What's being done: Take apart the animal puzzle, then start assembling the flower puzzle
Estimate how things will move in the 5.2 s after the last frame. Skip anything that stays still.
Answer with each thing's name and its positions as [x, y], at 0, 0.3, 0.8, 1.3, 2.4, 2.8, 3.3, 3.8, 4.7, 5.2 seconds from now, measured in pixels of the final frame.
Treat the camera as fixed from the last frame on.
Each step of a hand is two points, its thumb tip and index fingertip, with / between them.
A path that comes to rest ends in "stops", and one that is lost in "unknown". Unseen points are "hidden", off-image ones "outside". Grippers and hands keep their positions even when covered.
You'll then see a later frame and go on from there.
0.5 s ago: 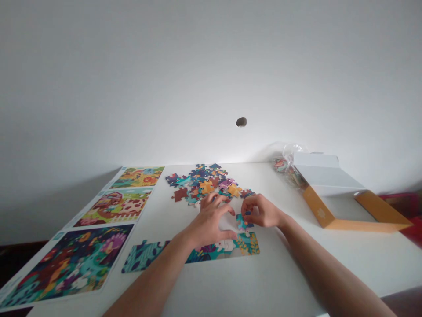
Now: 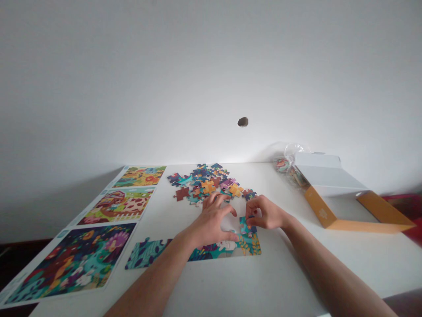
blue and teal puzzle piece: [247, 225] [247, 224] [247, 225] [247, 225] [248, 225] [243, 204] [247, 192] stops
teal patterned puzzle piece: hidden hidden hidden hidden hidden hidden [228, 197] [228, 197] [232, 206] [233, 205]
left hand: [237, 241]/[235, 216] [236, 242]/[235, 218] [237, 241]/[235, 218] [236, 241]/[235, 219] [237, 241]/[235, 219] [237, 241]/[234, 219] [222, 207]/[220, 195] [221, 206]/[221, 200] [223, 209]/[223, 209] [223, 207]/[223, 209]
right hand: [249, 223]/[249, 223] [248, 223]/[250, 222] [247, 224]/[249, 221] [247, 223]/[249, 220] [249, 224]/[250, 220] [244, 201]/[247, 201] [250, 192]/[249, 189] [243, 202]/[240, 200] [242, 208]/[238, 203] [241, 209]/[241, 204]

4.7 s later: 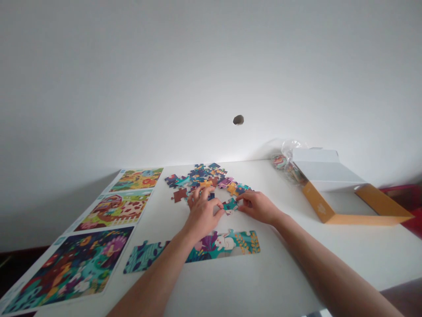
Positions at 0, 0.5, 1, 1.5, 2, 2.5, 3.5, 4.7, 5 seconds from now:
teal patterned puzzle piece: [229, 205] [231, 204] [240, 215] [244, 226] [245, 224] [245, 224] [249, 193] hidden hidden
orange puzzle piece: [206, 184] [206, 184] [206, 184] [206, 184] [206, 184] [206, 184] [206, 184] [219, 198] [220, 202]
left hand: [222, 208]/[222, 209] [222, 207]/[221, 209] [231, 216]/[229, 214] [234, 234]/[229, 221] [234, 236]/[228, 222] [234, 235]/[228, 222] [230, 221]/[228, 211] [216, 203]/[219, 193] [213, 197]/[217, 194]
right hand: [240, 207]/[236, 202] [239, 208]/[239, 203] [244, 206]/[238, 205] [245, 215]/[235, 212] [247, 216]/[240, 215] [246, 217]/[240, 215] [250, 189]/[249, 183] [246, 195]/[243, 194] [244, 196]/[241, 195]

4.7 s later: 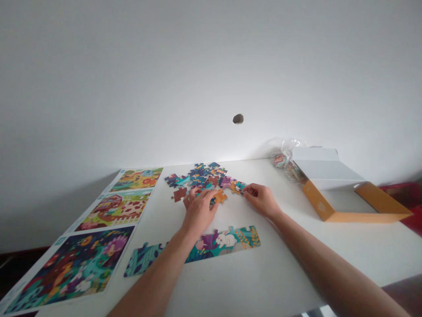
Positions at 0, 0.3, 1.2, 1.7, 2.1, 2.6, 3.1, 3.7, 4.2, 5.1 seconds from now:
pink and teal puzzle piece: hidden [209, 187] [226, 206] [230, 197] [232, 198] [232, 199] [232, 199] [233, 204] [230, 217] [231, 211]
left hand: [216, 202]/[219, 192] [213, 196]/[218, 193] [224, 200]/[225, 204] [223, 200]/[226, 194] [223, 199]/[226, 198] [223, 199]/[225, 199] [223, 200]/[225, 199] [229, 207]/[228, 208] [223, 217]/[223, 220] [212, 202]/[218, 196]
right hand: [246, 194]/[243, 193] [244, 194]/[241, 194] [236, 213]/[233, 204] [238, 198]/[244, 204] [239, 197]/[247, 204] [239, 196]/[247, 205] [238, 196]/[247, 205] [237, 203]/[237, 197] [235, 220]/[231, 213] [234, 207]/[233, 208]

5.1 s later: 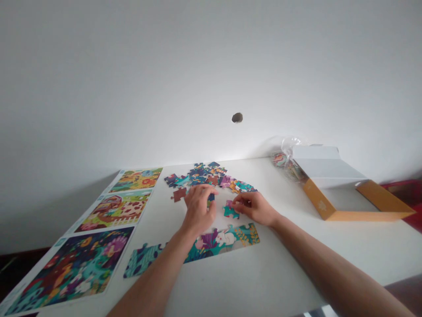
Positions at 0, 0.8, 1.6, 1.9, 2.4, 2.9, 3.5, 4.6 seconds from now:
pink and teal puzzle piece: [231, 210] [231, 194] hidden hidden hidden hidden hidden hidden
navy and purple puzzle piece: [211, 197] [211, 197] [231, 208] [235, 210] [242, 214] stops
left hand: [211, 201]/[217, 196] [209, 198]/[209, 200] [225, 212]/[224, 201] [228, 216]/[229, 201] [232, 225]/[232, 206] [234, 224]/[239, 226] [232, 224]/[241, 227] [231, 227]/[241, 230]
right hand: [234, 206]/[233, 207] [239, 204]/[234, 202] [235, 216]/[229, 202] [243, 215]/[234, 202] [250, 221]/[238, 212] [251, 222]/[239, 214] [252, 223]/[240, 217] [238, 214]/[235, 199]

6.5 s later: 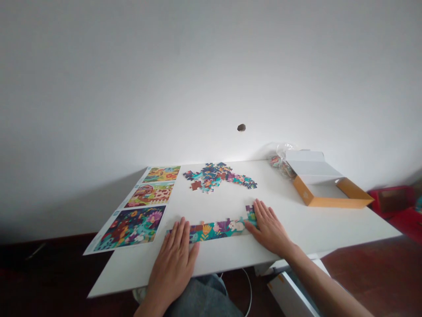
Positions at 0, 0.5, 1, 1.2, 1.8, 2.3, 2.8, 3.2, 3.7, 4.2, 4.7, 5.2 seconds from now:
light teal and white puzzle piece: hidden hidden hidden hidden hidden hidden [209, 190] [207, 186] [224, 192] [229, 199] [236, 207] [238, 208]
left hand: [197, 248]/[192, 224] [197, 247]/[192, 223] [198, 246]/[190, 223] [200, 236]/[190, 218] [212, 190]/[203, 187] [207, 192]/[207, 185] [212, 194]/[206, 186] [206, 188]/[205, 183] [221, 187]/[221, 187] [226, 193]/[228, 194] [231, 202]/[233, 201] [233, 205]/[234, 203]

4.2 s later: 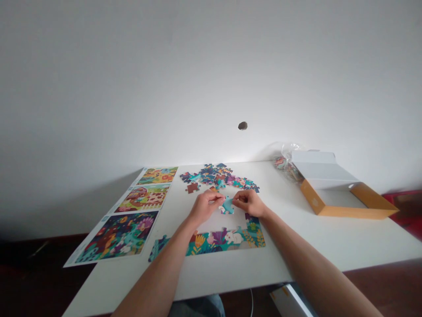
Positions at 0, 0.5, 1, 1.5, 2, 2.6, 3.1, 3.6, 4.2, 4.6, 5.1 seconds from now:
light teal and white puzzle piece: [227, 206] [235, 215] [237, 217] [238, 220] [238, 221] [240, 220] [239, 218] [232, 201] stops
turquoise striped puzzle piece: hidden hidden hidden hidden [195, 177] [195, 177] [195, 177] [195, 177] [195, 177] [194, 183] [198, 186]
brown puzzle piece: [193, 188] [193, 188] [193, 188] [193, 188] [193, 188] [193, 188] [193, 188] [193, 188] [198, 191] [202, 194] [200, 200]
left hand: [224, 199]/[226, 200] [229, 210]/[231, 208] [232, 214]/[233, 210] [232, 217]/[233, 213] [233, 220]/[234, 215] [236, 228]/[234, 215] [234, 221]/[230, 213] [214, 196]/[215, 193] [204, 192]/[202, 182] [202, 191]/[199, 185] [195, 191]/[196, 182]
right hand: [232, 202]/[235, 205] [239, 210]/[242, 211] [237, 210]/[243, 212] [239, 213]/[244, 214] [240, 214]/[242, 214] [241, 215]/[239, 212] [240, 216]/[241, 212] [237, 202]/[238, 198] stops

